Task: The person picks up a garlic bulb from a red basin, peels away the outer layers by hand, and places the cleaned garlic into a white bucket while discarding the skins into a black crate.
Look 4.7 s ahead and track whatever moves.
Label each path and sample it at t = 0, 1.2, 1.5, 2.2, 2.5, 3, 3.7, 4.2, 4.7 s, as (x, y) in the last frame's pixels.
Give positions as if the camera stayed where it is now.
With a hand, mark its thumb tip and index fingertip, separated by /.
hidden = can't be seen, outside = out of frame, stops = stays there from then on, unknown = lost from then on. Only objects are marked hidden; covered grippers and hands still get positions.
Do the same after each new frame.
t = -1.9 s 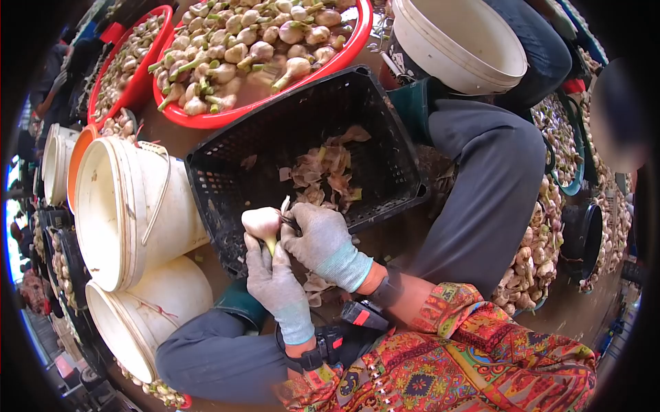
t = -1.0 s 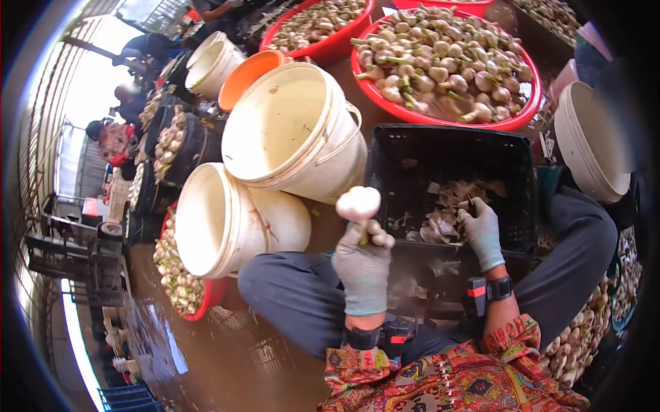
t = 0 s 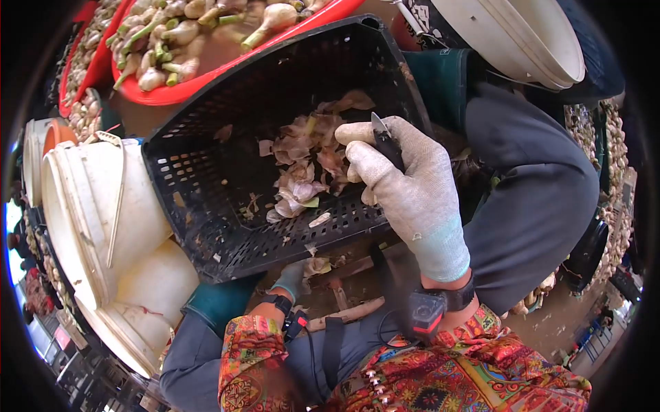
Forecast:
small black-handled knife: (386, 141) (382, 166) (359, 163) (375, 176) (405, 185) (353, 196) (301, 239) (264, 269) (328, 177)
piece of garlic skin: (318, 267) (271, 170) (271, 170) (271, 170) hidden hidden hidden hidden hidden
clump of garlic skins: (319, 267) (319, 267) (319, 267) (318, 311) (267, 238) hidden hidden hidden hidden
bunch of garlic skin scraps: hidden hidden hidden hidden hidden hidden (267, 297) (163, 382) hidden
left hand: (306, 256)/(307, 267) (283, 281)/(265, 272) (324, 298)/(317, 291) (317, 307)/(312, 296) (200, 292)/(170, 224) (236, 395)/(230, 389) (275, 297)/(270, 305) (158, 376)/(152, 378) (220, 201)/(160, 120)
right hand: (355, 146)/(344, 147) (347, 175)/(341, 182) (326, 180)/(316, 166) (337, 194)/(324, 176) (364, 201)/(355, 192) (329, 210)/(323, 191) (268, 262)/(269, 250) (251, 280)/(254, 267) (313, 193)/(319, 171)

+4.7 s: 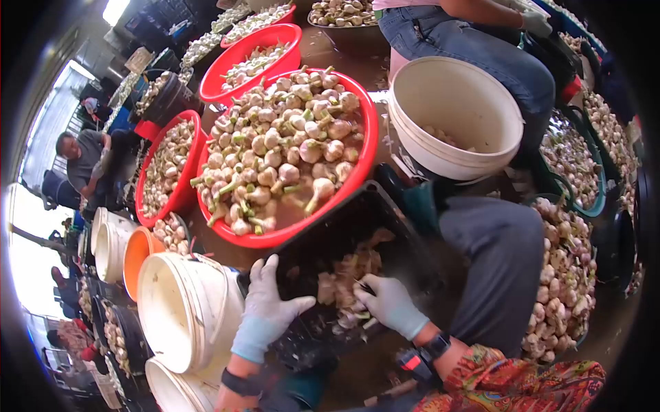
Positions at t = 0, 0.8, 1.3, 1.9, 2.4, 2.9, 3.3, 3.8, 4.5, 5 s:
small black-handled knife: (366, 288) (378, 272) (364, 273) (348, 313) (337, 338) (337, 338) (336, 320) (323, 349) (331, 334) (335, 328)
garlic bulb: (323, 190) (324, 190) (332, 255) (304, 354) (309, 356) (316, 354) (317, 345) (294, 355) (322, 337) (305, 344)
left hand: (308, 301)/(273, 260) (328, 196)/(316, 199) (331, 285)/(330, 252) (287, 358)/(304, 345) (288, 354)/(305, 344) (301, 364)/(306, 343) (305, 353)/(315, 336) (285, 368)/(290, 349) (327, 349)/(319, 337) (301, 362)/(314, 349)
right hand: (358, 298)/(361, 286) (371, 274)/(365, 274) (375, 283)/(368, 258) (327, 358)/(315, 336) (328, 343)/(331, 338) (330, 351)/(338, 335) (327, 330)/(332, 321) (309, 365)/(319, 352) (332, 338)/(336, 329) (317, 340)/(316, 330)

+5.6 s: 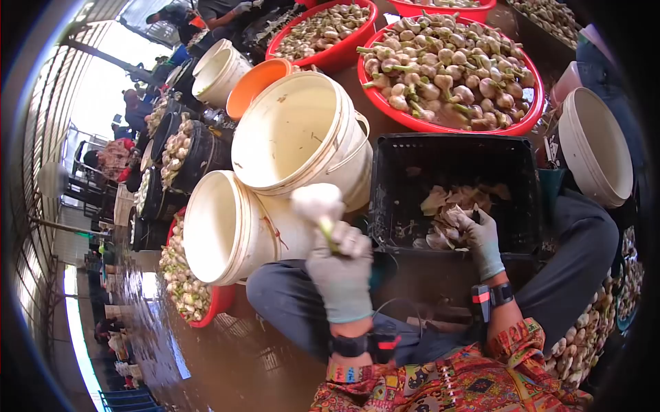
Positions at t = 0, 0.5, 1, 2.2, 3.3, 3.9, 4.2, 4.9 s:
small black-handled knife: (474, 216) (464, 217) (491, 201) hidden hidden (463, 222) (469, 218) (462, 221)
garlic bulb: (463, 95) (463, 95) (467, 102) (427, 228) (427, 223) (436, 229) (441, 218) (437, 223)
left hand: (309, 224)/(330, 212) (452, 93)/(448, 91) (458, 112)/(455, 112) (402, 222)/(417, 216) (400, 217)/(421, 213) (416, 230)/(424, 220) (411, 218)/(430, 211) (416, 221)/(428, 217)
right hand: (458, 214)/(457, 212) (461, 219)/(463, 214) (485, 194)/(476, 193) (452, 233)/(439, 244) (473, 209)/(477, 209) (458, 221)/(464, 222) (460, 222)/(467, 214) (451, 224)/(451, 227)

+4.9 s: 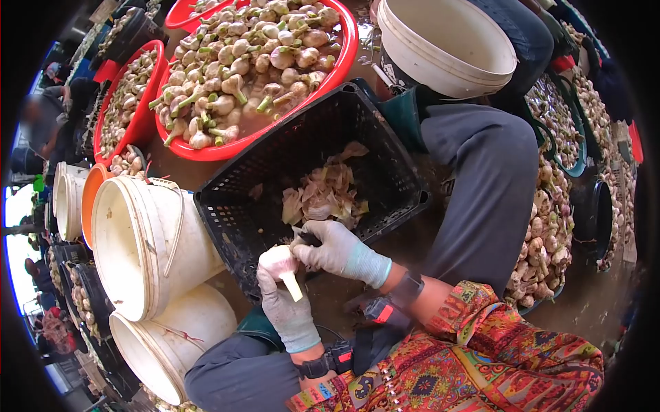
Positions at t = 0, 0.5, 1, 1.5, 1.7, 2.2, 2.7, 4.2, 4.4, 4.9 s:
small black-handled knife: (307, 238) (314, 223) (313, 237) (311, 240) (306, 238) (334, 196) hidden hidden hidden (323, 215)
garlic bulb: (278, 264) (280, 264) (263, 277) (137, 363) hidden hidden hidden hidden hidden hidden
garlic bulb: (232, 84) (232, 84) (232, 84) (232, 84) (232, 84) (232, 84) (216, 118) (293, 273) (294, 267) (288, 270)
left hand: (258, 274)/(272, 254) (257, 277)/(272, 256) (241, 287)/(256, 262) (138, 360)/(130, 341) (97, 250)/(106, 215) (258, 91)/(259, 100) (187, 107)/(212, 92) (271, 266)/(287, 264) (289, 264)/(283, 250) (260, 277)/(276, 256)
right hand: (295, 253)/(300, 250) (304, 232)/(312, 228) (304, 244)/(303, 235) (307, 252)/(297, 243) (296, 247)/(295, 243) (323, 193)/(317, 190) (335, 200)/(328, 184) (305, 280)/(307, 279) (296, 276)/(291, 268) (311, 224)/(319, 217)

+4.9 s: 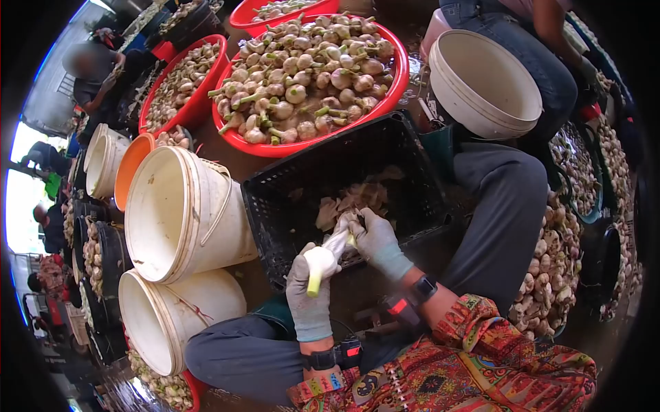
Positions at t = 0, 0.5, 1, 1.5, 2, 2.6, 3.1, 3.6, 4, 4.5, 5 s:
small black-handled knife: (360, 220) (344, 233) (338, 251) (343, 237) (398, 194) (368, 220) (378, 207) hidden hidden hidden (345, 245)
garlic bulb: (320, 263) (324, 263) (315, 254) (319, 252) (319, 243) (141, 312) hidden hidden hidden hidden hidden
garlic bulb: hidden hidden hidden hidden hidden hidden hidden (300, 189) (302, 275) (317, 270) (326, 265)
left hand: (297, 260)/(313, 246) (324, 262)/(319, 249) (307, 257)/(311, 244) (310, 256)/(316, 242) (312, 263)/(313, 250) (143, 317)/(140, 292) (314, 136)/(302, 114) (286, 170)/(301, 176) (279, 257)/(302, 265) (297, 252)/(317, 263) (316, 253)/(327, 249)
right hand: (348, 226)/(355, 222) (327, 240)/(325, 242) (332, 258)/(338, 249) (337, 244)/(340, 237) (382, 200)/(377, 201) (353, 224)/(351, 224) (368, 206)/(360, 207) (355, 214)/(350, 191) (323, 280)/(310, 257) (338, 263)/(340, 262) (338, 255)/(339, 252)

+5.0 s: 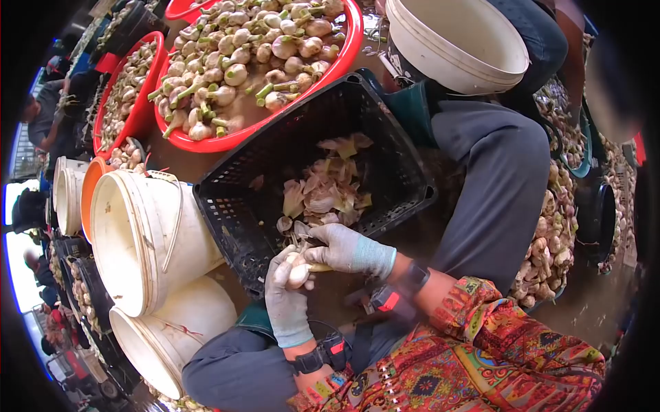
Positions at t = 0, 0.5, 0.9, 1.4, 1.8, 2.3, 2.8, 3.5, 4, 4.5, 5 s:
small black-handled knife: (312, 242) (315, 219) (303, 246) (314, 225) (302, 242) (296, 253) (301, 252) (299, 259) (333, 204) (315, 214) (326, 213)
garlic bulb: (295, 270) (297, 254) (279, 266) (291, 248) (289, 254) (282, 265) (287, 266) (280, 266) (293, 246) (280, 265) (278, 259)
left hand: (280, 261)/(293, 251) (284, 263)/(293, 248) (267, 277)/(266, 254) (278, 260)/(279, 238) (281, 259)/(280, 244) (274, 269)/(273, 253) (289, 266)/(275, 252) (278, 270)/(274, 256) (265, 259)/(281, 235) (253, 267)/(272, 246) (250, 259)/(277, 241)
right hand: (306, 257)/(308, 250) (301, 232)/(300, 238) (297, 264)/(300, 250) (307, 239)/(308, 238) (297, 251)/(308, 241) (293, 264)/(304, 252) (300, 265)/(312, 252) (296, 267)/(306, 256) (317, 211)/(317, 208) (298, 224)/(306, 222) (308, 223)/(310, 197)

